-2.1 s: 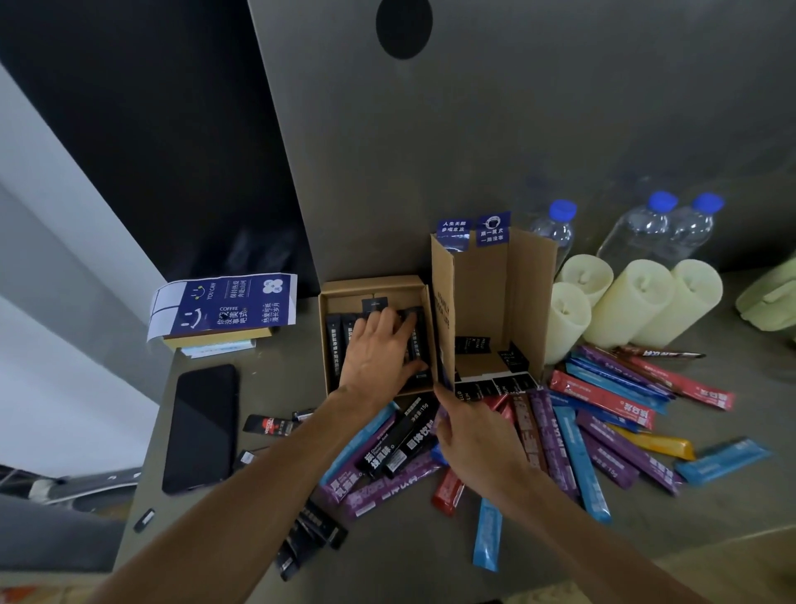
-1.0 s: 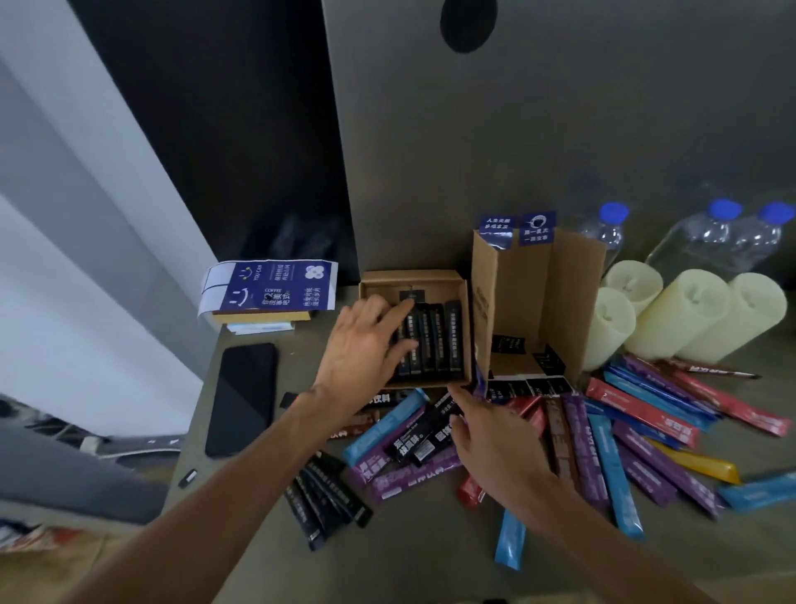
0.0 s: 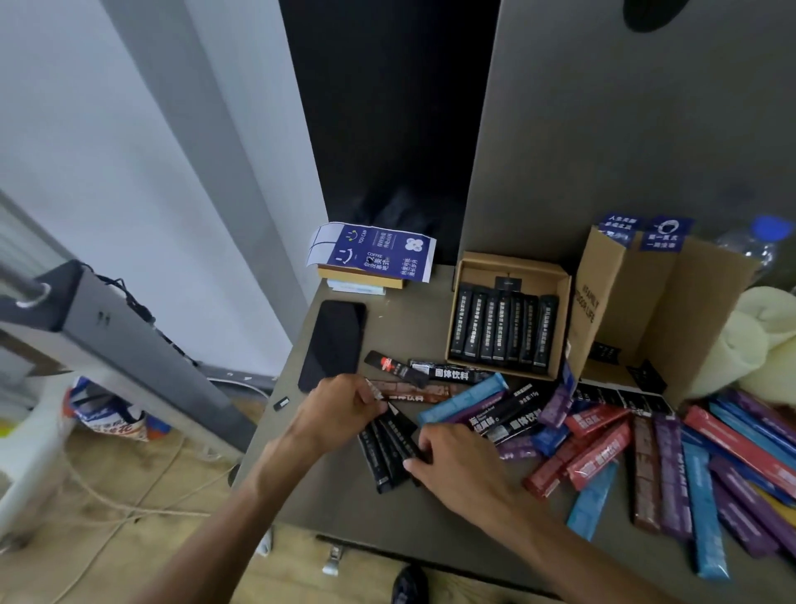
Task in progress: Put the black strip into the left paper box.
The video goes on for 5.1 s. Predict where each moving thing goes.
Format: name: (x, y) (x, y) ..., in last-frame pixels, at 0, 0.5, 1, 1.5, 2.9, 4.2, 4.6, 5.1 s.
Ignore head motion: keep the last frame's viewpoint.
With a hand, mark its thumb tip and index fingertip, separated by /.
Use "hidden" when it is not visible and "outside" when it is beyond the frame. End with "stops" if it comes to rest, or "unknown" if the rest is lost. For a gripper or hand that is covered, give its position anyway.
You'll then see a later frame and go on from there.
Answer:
short black sachet: (404, 436) (431, 405) (460, 381) (496, 326) stops
short black sachet: (394, 445) (394, 445) (394, 445) (394, 445) (394, 445) (456, 384) (477, 365) (522, 316)
left hand: (384, 403)/(368, 408) (398, 371)/(391, 378) (453, 340)/(449, 362) (460, 319)/(448, 316) (401, 386)/(393, 391) (448, 338)/(444, 353) (476, 357)/(469, 368) (516, 329)/(517, 330)
right hand: (401, 450)/(417, 442) (432, 418)/(436, 425) (464, 403)/(463, 400) (499, 342)/(495, 344) (444, 425)/(447, 435) (459, 418)/(450, 425) (479, 407)/(472, 414) (542, 395)/(544, 362)

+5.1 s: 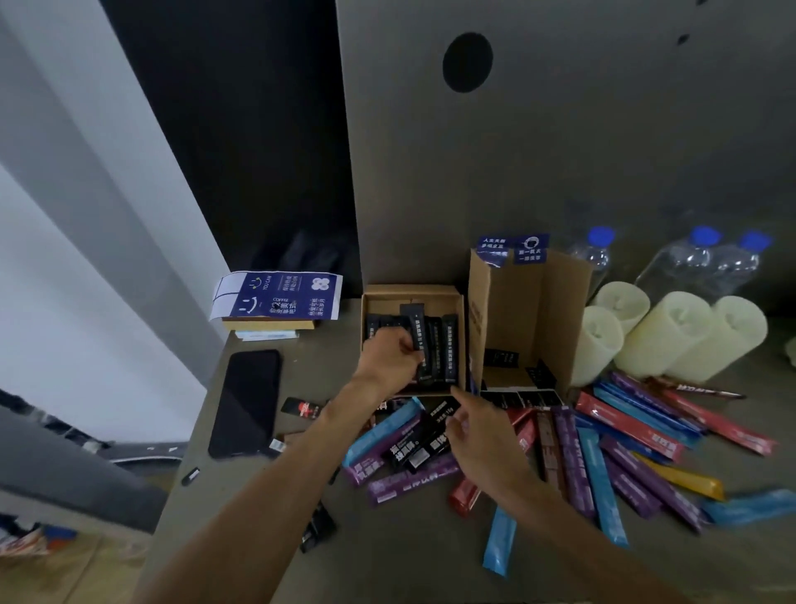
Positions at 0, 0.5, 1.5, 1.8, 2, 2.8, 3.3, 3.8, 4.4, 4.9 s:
short black sachet: (321, 521) (321, 521) (321, 521) (321, 521) (321, 521) (300, 498) (337, 447) (370, 412) (409, 346) (416, 344)
left hand: (419, 352)/(421, 353) (436, 355)/(435, 346) (416, 355)/(422, 347) (412, 355)/(423, 350) (394, 357)/(404, 351) (261, 469)/(261, 463) (300, 414)/(315, 404) (351, 361)/(350, 373) (387, 385)/(403, 346) (386, 385)/(403, 347)
right hand: (449, 412)/(448, 379) (454, 409)/(442, 391) (444, 413)/(433, 403) (441, 414)/(429, 403) (429, 411)/(417, 396) (310, 516)/(321, 503) (358, 469)/(356, 468) (390, 407)/(374, 429) (416, 361)/(421, 362) (418, 356)/(419, 367)

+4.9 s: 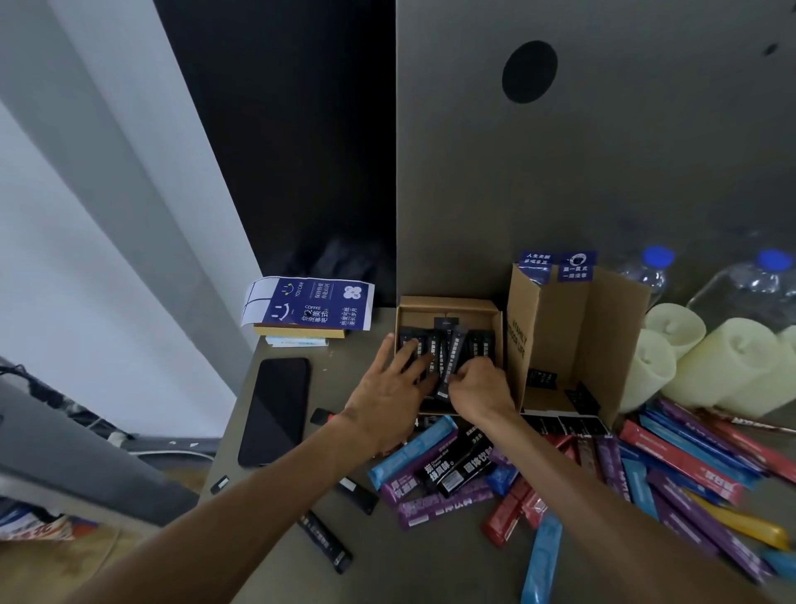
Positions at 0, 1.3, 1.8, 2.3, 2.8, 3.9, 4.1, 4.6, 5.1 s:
short black sachet: (321, 538) (321, 538) (319, 542) (347, 476) (409, 402) (462, 356) (459, 358) (444, 365) (444, 365)
black sachet with red logo: (354, 491) (354, 491) (354, 491) (354, 491) (354, 491) (354, 491) (354, 491) (354, 491) (333, 497)
left hand: (420, 402)/(438, 363) (286, 479)/(298, 482) (294, 509)/(281, 506) (342, 449)/(339, 457) (402, 398)/(407, 414) (466, 371)/(466, 325) (462, 375)/(464, 332) (379, 384)/(378, 375) (314, 489)/(329, 475)
right hand: (454, 373)/(453, 384) (358, 505)/(369, 507) (331, 549)/(339, 545) (358, 502)/(360, 515) (427, 463)/(421, 467) (473, 428)/(462, 420) (466, 427)/(456, 414) (419, 446)/(413, 437) (341, 513)/(352, 486)

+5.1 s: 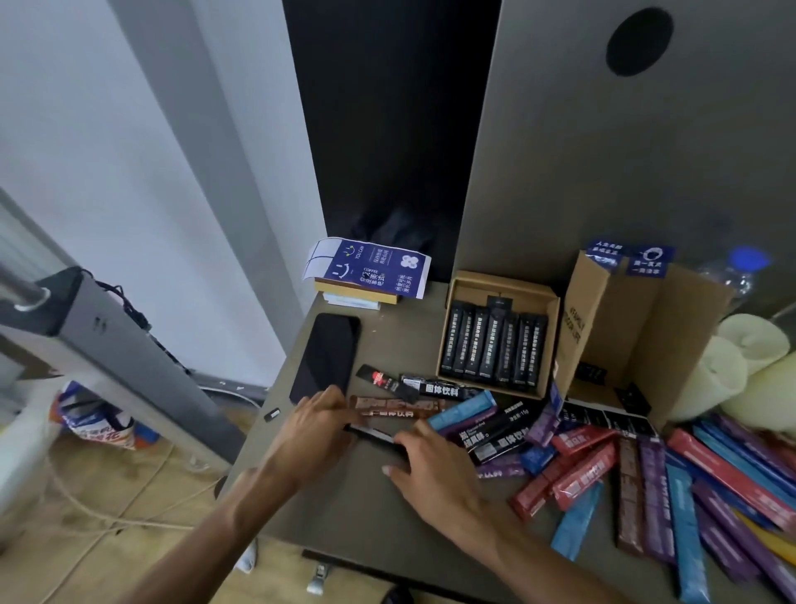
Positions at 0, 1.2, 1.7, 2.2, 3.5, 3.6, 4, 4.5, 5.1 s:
black sachet with red logo: (377, 437) (442, 360) (452, 339) stops
black sachet with red logo: (387, 382) (387, 382) (387, 382) (393, 383) (485, 342) (480, 341) (469, 340) stops
left hand: (356, 432)/(369, 424) (423, 331)/(429, 332) (441, 339)/(443, 329) (374, 360)/(387, 352) (454, 336)/(444, 320) (457, 335)/(449, 324) (452, 331)/(446, 320) (453, 330)/(446, 320) (467, 423)/(461, 416)
right hand: (379, 457)/(390, 436) (446, 386)/(444, 387) (456, 352)/(456, 362) (452, 354)/(455, 364) (488, 362)/(486, 367) (486, 353)/(482, 362) (474, 353)/(472, 364) (472, 351)/(475, 365) (529, 453)/(531, 462)

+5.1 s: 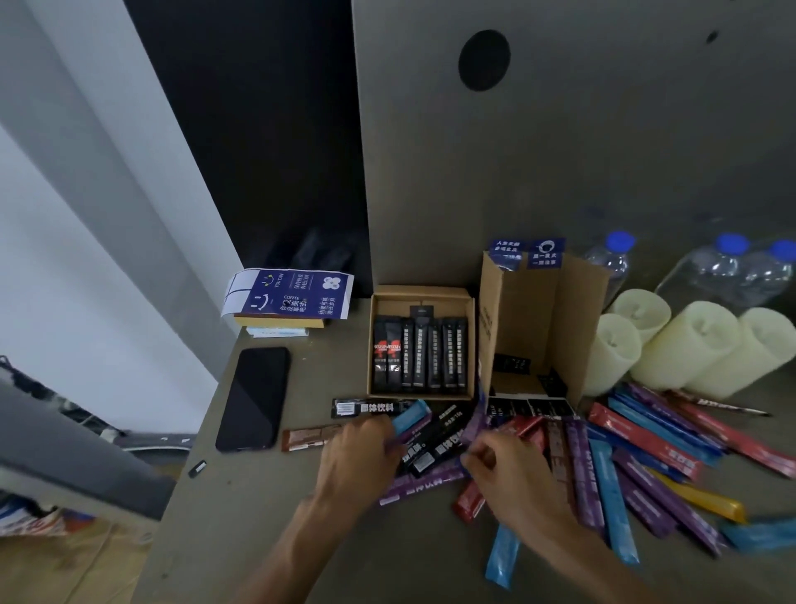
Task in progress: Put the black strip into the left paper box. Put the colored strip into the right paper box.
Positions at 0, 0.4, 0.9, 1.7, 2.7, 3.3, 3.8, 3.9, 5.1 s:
long black sachet: (432, 435) (432, 435) (465, 429) (489, 333) (475, 335) (493, 337) (495, 331) stops
long black sachet: (444, 446) (444, 446) (444, 446) (444, 446) (444, 446) (444, 446) (448, 441) (451, 444) (524, 338)
left hand: (399, 437)/(394, 431) (403, 461)/(400, 463) (467, 391)/(483, 384) (488, 324)/(503, 258) (480, 313)/(503, 257) (446, 384)/(456, 378) (417, 452)/(421, 453) (410, 441)/(415, 455) (495, 326)/(503, 262)
right hand: (459, 456)/(460, 464) (510, 491)/(516, 506) (514, 443)/(501, 442) (507, 359)/(502, 357) (482, 353)/(489, 355) (508, 368)/(511, 379) (534, 452)/(534, 465) (537, 449)/(534, 455) (523, 360)/(524, 364)

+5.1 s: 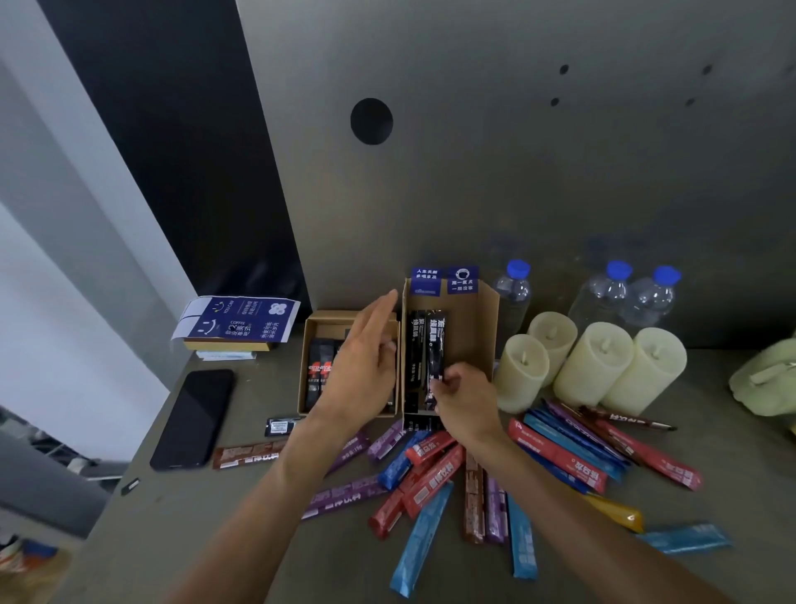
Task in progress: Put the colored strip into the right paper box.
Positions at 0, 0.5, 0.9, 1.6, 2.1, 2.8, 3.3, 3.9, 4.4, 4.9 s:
long purple sachet: (343, 496) (343, 496) (343, 496) (343, 496) (359, 492) (385, 457) (417, 425) (440, 359) (444, 346) (443, 343)
left hand: (392, 346)/(396, 289) (395, 329)/(410, 285) (396, 328)/(412, 283) (345, 378)/(355, 331) (339, 489)/(346, 482) (369, 420)/(365, 442) (397, 385)/(401, 387) (399, 333)/(394, 297) (399, 323)/(411, 285) (399, 322)/(410, 287)
right hand: (433, 378)/(435, 382) (437, 373)/(438, 363) (436, 368)/(438, 361) (435, 376)/(434, 365) (433, 377)/(434, 364) (409, 462)/(405, 465) (435, 462)/(431, 462) (440, 376)/(437, 379) (438, 370)/(446, 364) (431, 364)/(445, 353)

